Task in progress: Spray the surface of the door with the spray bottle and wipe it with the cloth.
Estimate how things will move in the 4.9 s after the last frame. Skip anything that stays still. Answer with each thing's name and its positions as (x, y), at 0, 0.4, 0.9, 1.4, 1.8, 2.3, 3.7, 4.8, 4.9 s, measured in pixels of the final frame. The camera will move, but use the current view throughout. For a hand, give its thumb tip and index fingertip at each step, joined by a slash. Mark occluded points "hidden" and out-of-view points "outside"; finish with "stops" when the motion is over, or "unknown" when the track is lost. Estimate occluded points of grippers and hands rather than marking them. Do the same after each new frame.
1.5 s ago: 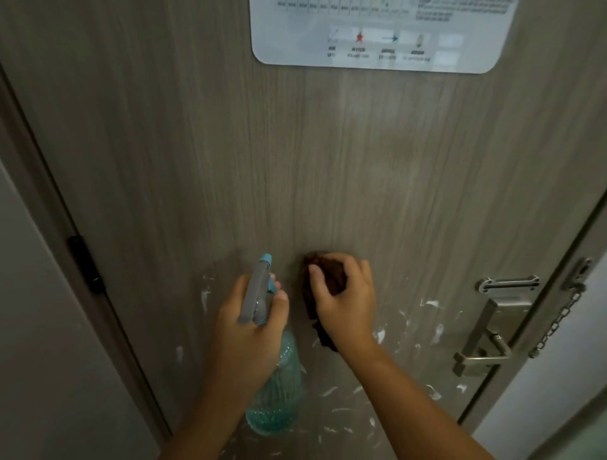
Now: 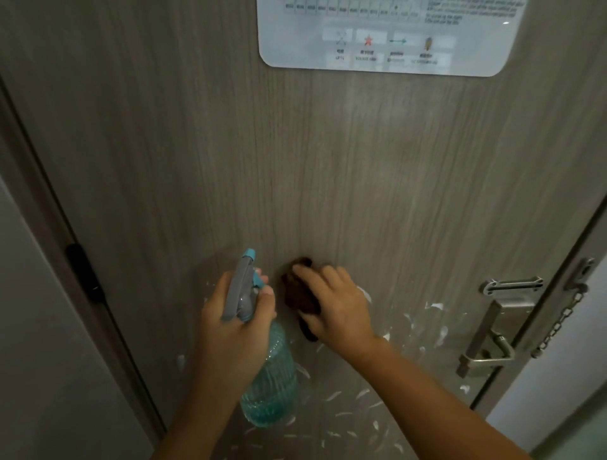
teal spray bottle: (270, 360) (268, 363) (372, 393) (408, 401) (393, 385) (375, 407) (392, 381) (382, 379) (377, 380)
dark brown cloth: (303, 292) (299, 310) (435, 347) (469, 359) (449, 366) (430, 412) (469, 309) (441, 335) (460, 327)
left hand: (267, 285)/(266, 275) (267, 293)/(264, 286) (358, 316)/(365, 310) (402, 319)/(407, 317) (398, 322)/(406, 318) (403, 367)/(399, 361) (423, 349)/(417, 356) (409, 347)/(403, 353) (405, 349)/(398, 354)
right hand: (300, 306)/(300, 264) (294, 314)/(299, 281) (420, 318)/(429, 297) (452, 322)/(466, 305) (437, 331)/(447, 320) (421, 381)/(427, 377) (454, 302)/(467, 278) (446, 319)/(461, 313) (468, 310)/(486, 299)

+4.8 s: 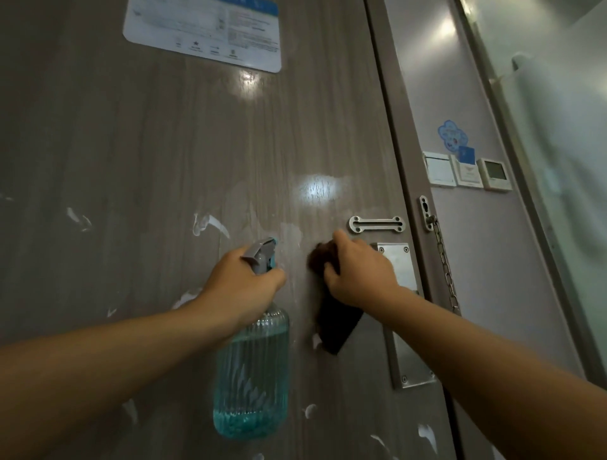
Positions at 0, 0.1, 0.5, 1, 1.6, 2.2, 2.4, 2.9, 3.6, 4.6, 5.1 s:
teal spray bottle: (255, 349) (248, 353) (244, 348) (228, 357) (212, 362) (199, 372) (175, 363) (134, 349) (92, 366) outside outside
dark brown cloth: (334, 296) (353, 286) (332, 272) (330, 258) (299, 259) (298, 238) (299, 238) (217, 228) (260, 245) (216, 235) (161, 240)
left hand: (279, 273)/(270, 275) (275, 277)/(263, 279) (272, 275)/(257, 274) (253, 279)/(241, 277) (244, 281)/(229, 281) (228, 288)/(213, 293) (205, 279)/(190, 284) (165, 261)/(152, 262) (137, 273)/(119, 275) (33, 275)/outside (22, 265)/outside
right hand: (327, 264)/(337, 250) (345, 250)/(356, 235) (310, 235)/(315, 214) (313, 224)/(318, 204) (291, 250)/(281, 226) (294, 222)/(299, 200) (293, 219)/(298, 196) (198, 218)/(203, 196) (235, 228)/(242, 206) (206, 214)/(220, 196) (134, 210)/(159, 192)

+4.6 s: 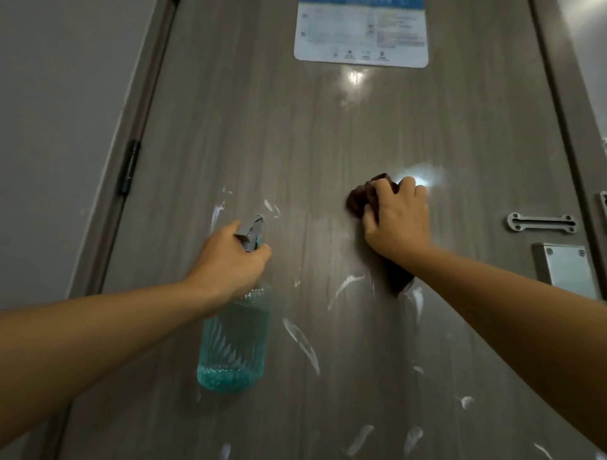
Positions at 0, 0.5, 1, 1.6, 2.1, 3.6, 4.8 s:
teal spray bottle: (238, 316) (223, 308) (167, 298) (151, 284) (147, 274) (106, 270) (300, 329)
dark brown cloth: (372, 226) (329, 228) (260, 247) (242, 182) (237, 234) (184, 206) (431, 250)
left hand: (262, 249)/(249, 252) (254, 240)/(243, 246) (206, 224)/(200, 227) (186, 220)/(178, 225) (181, 218)/(163, 216) (128, 214)/(128, 208) (338, 268)/(326, 256)
right hand: (366, 207)/(377, 191) (312, 202)/(327, 187) (248, 243)/(251, 220) (228, 167)/(241, 156) (205, 214)/(214, 195) (160, 184)/(173, 171) (397, 230)/(405, 214)

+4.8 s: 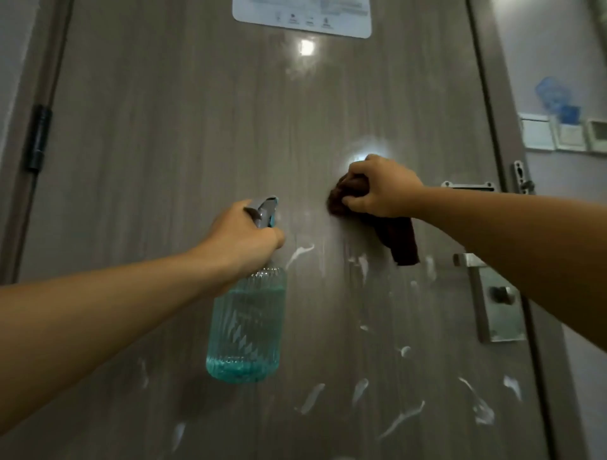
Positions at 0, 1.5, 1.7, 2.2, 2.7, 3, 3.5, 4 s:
teal spray bottle: (249, 302) (350, 371) (341, 364) (321, 360) (310, 359) (324, 361) (316, 356) (296, 357)
dark brown cloth: (375, 218) (435, 288) (432, 278) (409, 295) (393, 290) (388, 249) (379, 267) (368, 287)
left hand: (284, 238)/(274, 228) (373, 304)/(363, 298) (358, 297)/(354, 294) (348, 288)/(340, 270) (344, 289)/(330, 280) (349, 294)/(351, 282) (335, 287)/(340, 275) (319, 283)/(316, 279)
right hand: (344, 200)/(351, 185) (437, 288)/(448, 253) (430, 272)/(447, 248) (402, 284)/(423, 256) (389, 277)/(396, 247) (383, 237)/(390, 208) (369, 256)/(371, 230) (346, 261)/(362, 248)

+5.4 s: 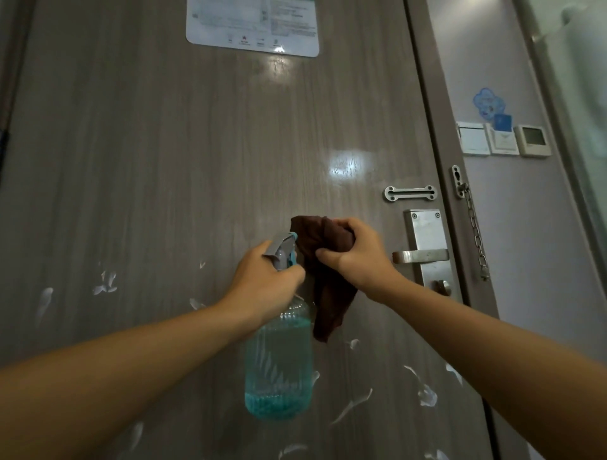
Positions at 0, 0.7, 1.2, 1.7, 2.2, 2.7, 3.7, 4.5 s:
teal spray bottle: (280, 337) (282, 332) (241, 360) (233, 370) (210, 367) (176, 367) (136, 386) (106, 399)
dark brown cloth: (325, 270) (316, 270) (342, 259) (328, 263) (324, 264) (272, 297) (234, 246) (201, 341)
left hand: (299, 268)/(294, 264) (289, 263)/(295, 253) (265, 284)/(260, 282) (251, 302)/(244, 301) (225, 299)/(219, 296) (201, 294)/(196, 294) (170, 310)/(161, 313) (141, 316)/(131, 319)
right hand: (316, 254)/(327, 230) (308, 230)/(299, 228) (329, 226)/(345, 213) (318, 235)/(329, 228) (314, 229)/(330, 216) (242, 273)/(251, 259) (218, 202)/(234, 197) (178, 319)/(185, 288)

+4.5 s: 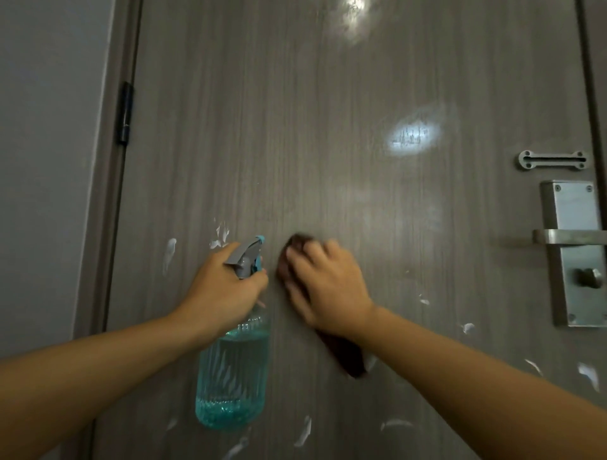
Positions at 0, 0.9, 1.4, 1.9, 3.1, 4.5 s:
teal spray bottle: (235, 346) (170, 356) (134, 351) (119, 351) (106, 330) (113, 328)
dark brown cloth: (311, 304) (296, 240) (267, 225) (244, 255) (199, 289) (225, 348)
left hand: (260, 273)/(252, 274) (198, 283)/(193, 283) (155, 288)/(153, 283) (145, 282)/(145, 277) (126, 260)/(121, 246) (129, 267)/(127, 256)
right hand: (290, 280)/(294, 250) (284, 210)/(294, 192) (254, 185)/(273, 172) (220, 223)/(233, 211) (159, 262)/(168, 249) (180, 322)/(191, 309)

